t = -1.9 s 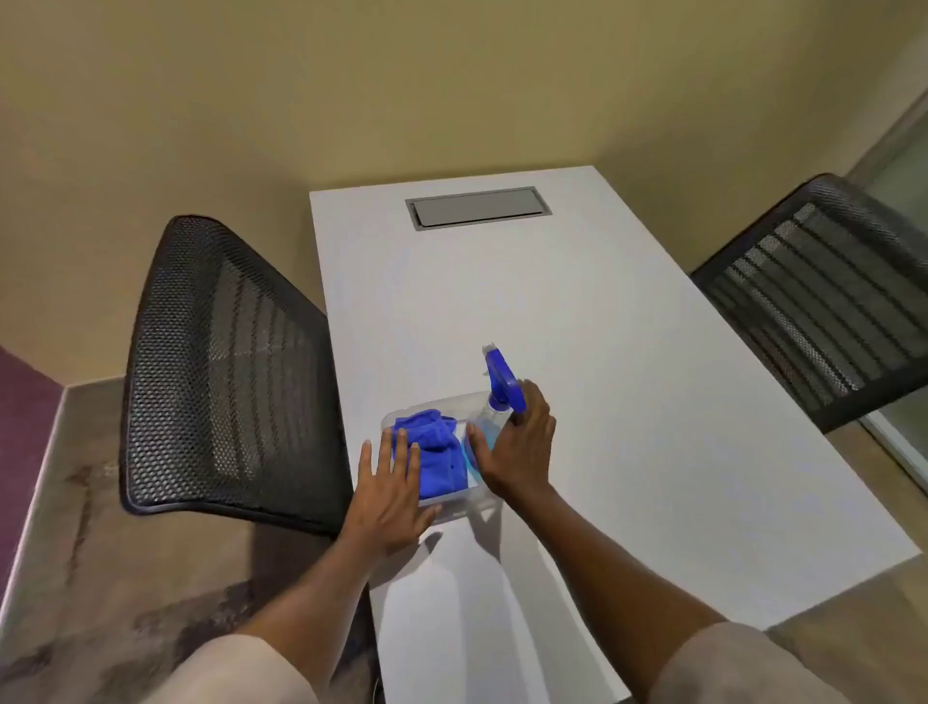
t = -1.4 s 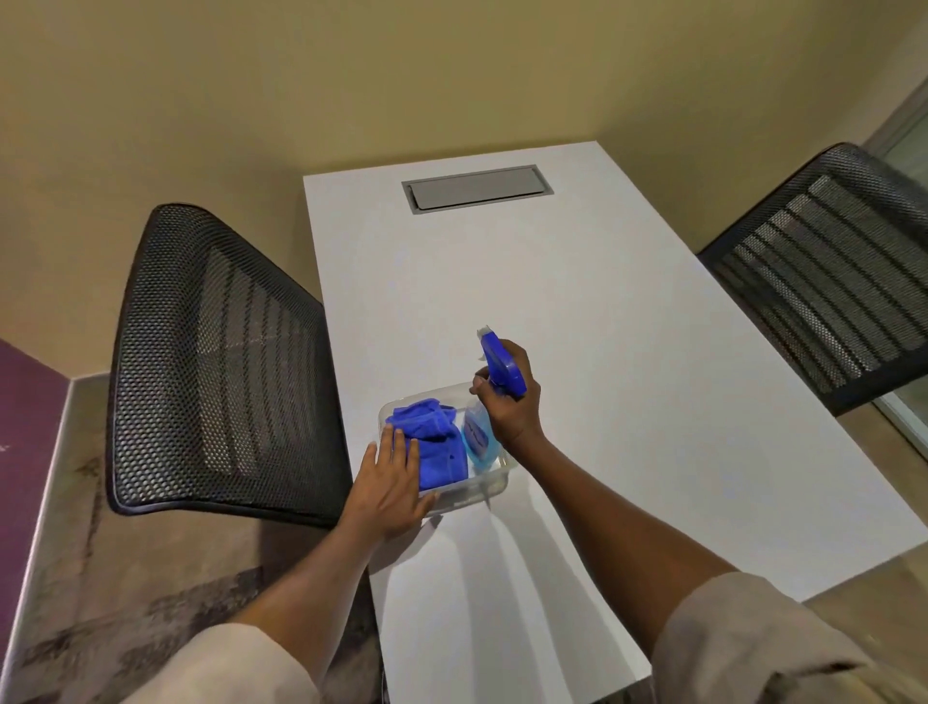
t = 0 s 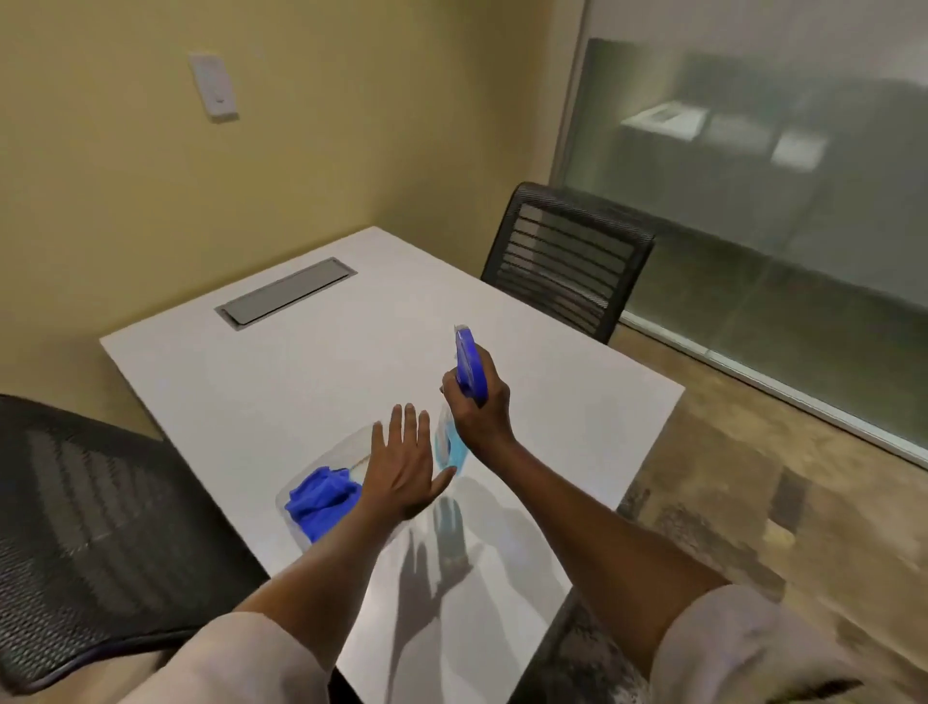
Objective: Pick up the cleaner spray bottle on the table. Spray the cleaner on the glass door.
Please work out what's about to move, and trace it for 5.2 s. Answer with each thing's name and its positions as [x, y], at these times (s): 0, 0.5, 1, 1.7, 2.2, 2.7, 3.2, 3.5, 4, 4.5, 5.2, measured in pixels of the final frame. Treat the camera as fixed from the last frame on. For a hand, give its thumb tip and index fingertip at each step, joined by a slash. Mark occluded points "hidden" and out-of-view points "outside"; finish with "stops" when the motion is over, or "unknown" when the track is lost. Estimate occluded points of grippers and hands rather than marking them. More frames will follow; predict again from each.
spray bottle with blue nozzle: [458, 409] [762, 494] outside hidden hidden hidden hidden hidden hidden hidden hidden
left hand: [453, 460]/[419, 413] [719, 540]/[681, 442] outside unknown
right hand: [444, 375]/[458, 349] [761, 439]/[800, 413] unknown

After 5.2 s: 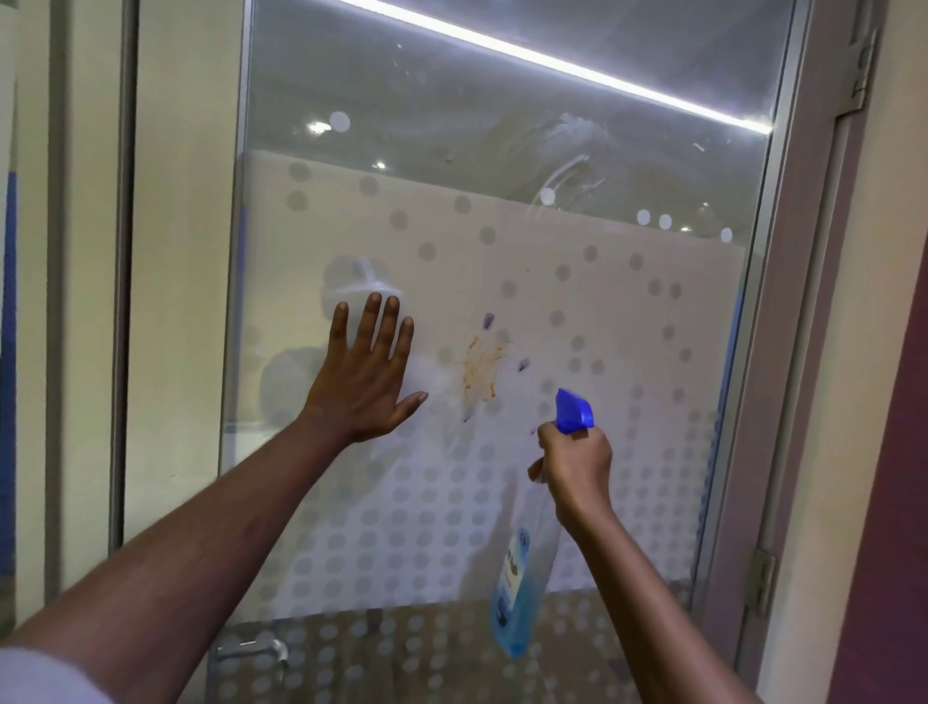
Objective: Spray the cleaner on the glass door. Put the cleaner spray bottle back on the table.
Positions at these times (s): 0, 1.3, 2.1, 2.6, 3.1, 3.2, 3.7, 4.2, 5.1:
spray bottle with blue nozzle: [539, 523] [463, 468] [382, 501] [219, 554] outside hidden hidden hidden hidden
left hand: [425, 383]/[402, 311] [422, 386]/[404, 311] [335, 479]/[308, 387] [151, 574]/[111, 452] unknown
right hand: [544, 435]/[546, 439] [456, 375]/[461, 372] [366, 410]/[372, 412] [176, 449]/[186, 454] unknown

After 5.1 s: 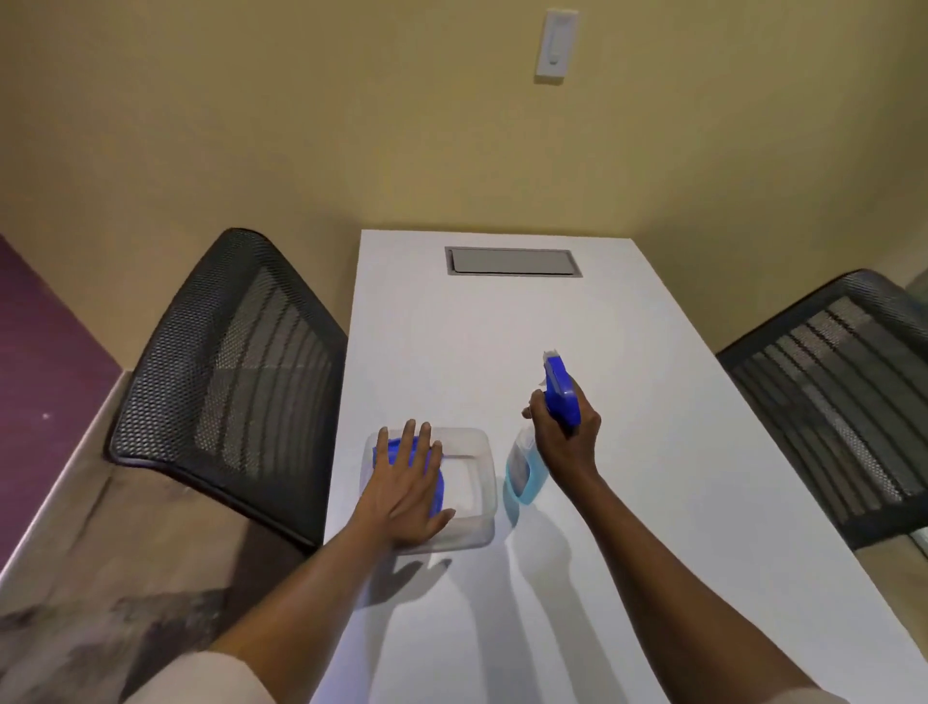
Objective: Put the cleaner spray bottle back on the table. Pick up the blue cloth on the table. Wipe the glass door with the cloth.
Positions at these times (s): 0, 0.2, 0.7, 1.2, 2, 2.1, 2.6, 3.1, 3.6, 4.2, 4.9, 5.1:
spray bottle with blue nozzle: [539, 433] [533, 436] [526, 443] [522, 444] [517, 443] [517, 443] [517, 443] [517, 443] [517, 443] [517, 443] hidden hidden
blue cloth: [422, 472] [422, 472] [422, 472] [422, 472] [422, 472] [422, 472] [407, 470] [410, 472] [449, 408] outside hidden hidden
left hand: [454, 502]/[433, 439] [447, 507]/[423, 445] [445, 517]/[418, 458] [440, 517]/[418, 456] [421, 516]/[398, 463] [410, 507]/[398, 457] [412, 501]/[393, 450] [410, 487]/[392, 438] [455, 396]/[427, 338] outside unknown
right hand: [538, 393]/[538, 391] [535, 401]/[535, 397] [528, 411]/[530, 412] [512, 427]/[548, 400] [433, 491]/[457, 475] [417, 483]/[433, 467] [397, 475]/[441, 462] [415, 470]/[419, 460] [461, 393]/[474, 385] outside unknown

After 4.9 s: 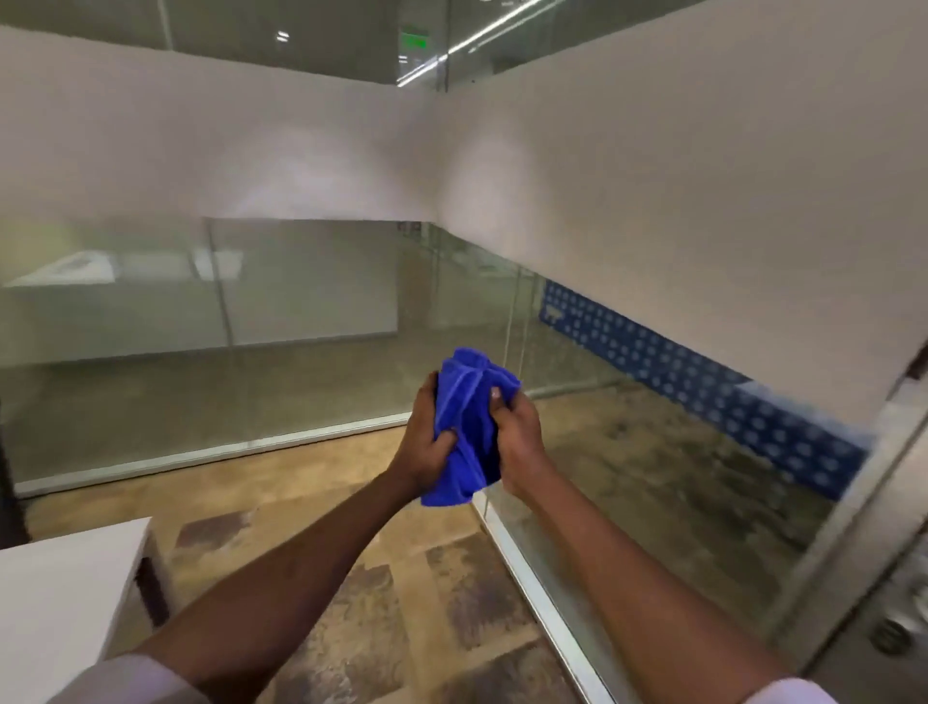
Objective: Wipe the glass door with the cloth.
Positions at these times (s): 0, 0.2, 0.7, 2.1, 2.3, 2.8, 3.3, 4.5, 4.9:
blue cloth: [467, 425] [566, 432] [858, 561] hidden hidden hidden hidden hidden hidden
left hand: [460, 426]/[448, 377] [539, 415]/[538, 386] [803, 493]/[817, 487] outside outside outside outside outside outside
right hand: [490, 390]/[478, 384] [619, 397]/[603, 400] outside unknown

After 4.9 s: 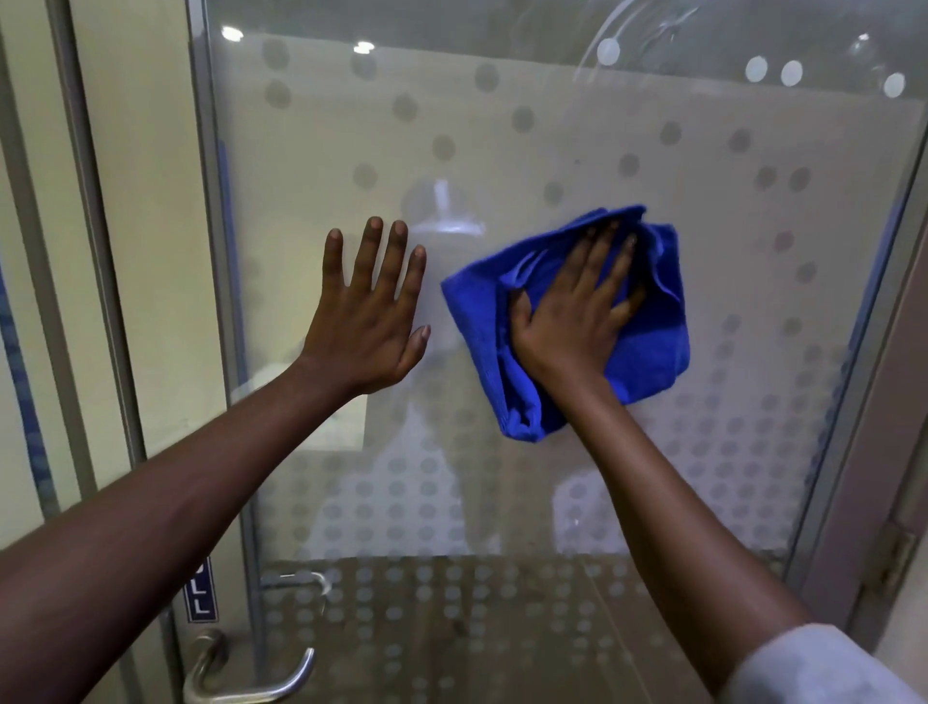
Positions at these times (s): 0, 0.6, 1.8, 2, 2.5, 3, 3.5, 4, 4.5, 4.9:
blue cloth: [571, 316] [489, 469] [608, 496] [618, 438] [519, 309] [581, 384] [542, 313] [610, 338] [529, 380] [534, 387]
left hand: [428, 313]/[417, 239] [423, 313]/[417, 240] [428, 315]/[417, 239] [428, 316]/[416, 242] [437, 323]/[418, 243] [421, 317]/[415, 243] [414, 306]/[417, 242] [416, 310]/[416, 243] [423, 312]/[409, 253] [448, 378]/[419, 350]
right hand: [519, 288]/[589, 241] [437, 457]/[484, 390] [559, 466]/[634, 444] [573, 398]/[655, 384] [459, 288]/[538, 228] [518, 368]/[595, 307] [470, 301]/[543, 227] [538, 330]/[599, 248] [459, 395]/[486, 298] [484, 348]/[517, 307]

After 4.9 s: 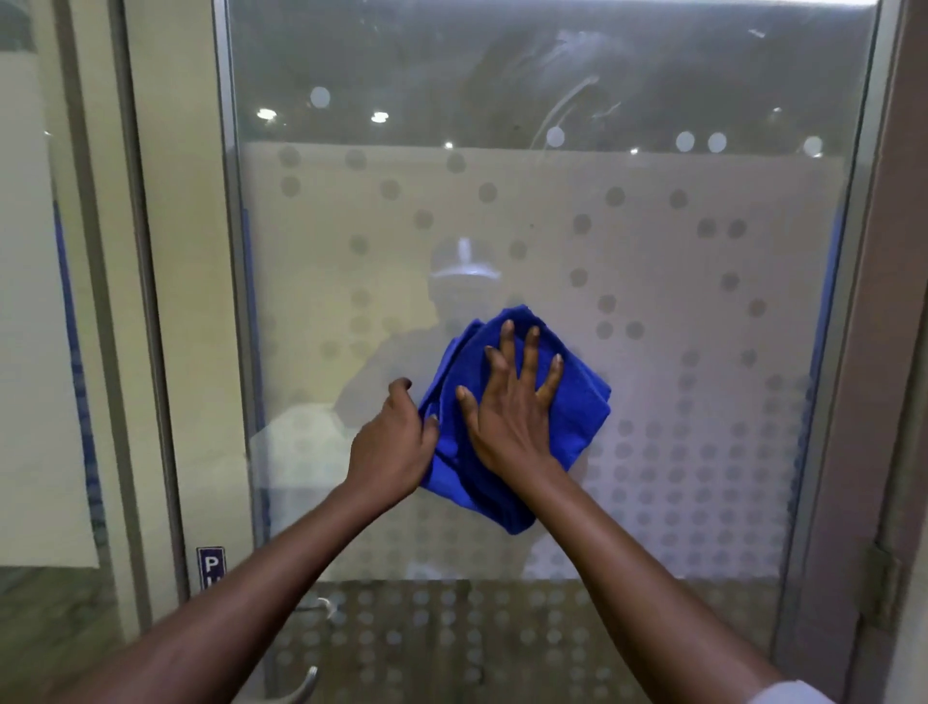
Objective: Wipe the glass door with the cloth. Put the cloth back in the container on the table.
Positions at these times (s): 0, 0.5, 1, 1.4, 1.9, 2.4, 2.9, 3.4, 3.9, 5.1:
blue cloth: [508, 417] [460, 455] [326, 591] outside outside hidden hidden hidden hidden hidden
left hand: [429, 410]/[406, 386] [425, 406]/[433, 429] [294, 514]/[291, 534] [99, 561]/[157, 585] outside unknown
right hand: [461, 384]/[492, 347] [414, 438]/[438, 436] [342, 491]/[335, 516] [32, 690]/[21, 679] outside unknown

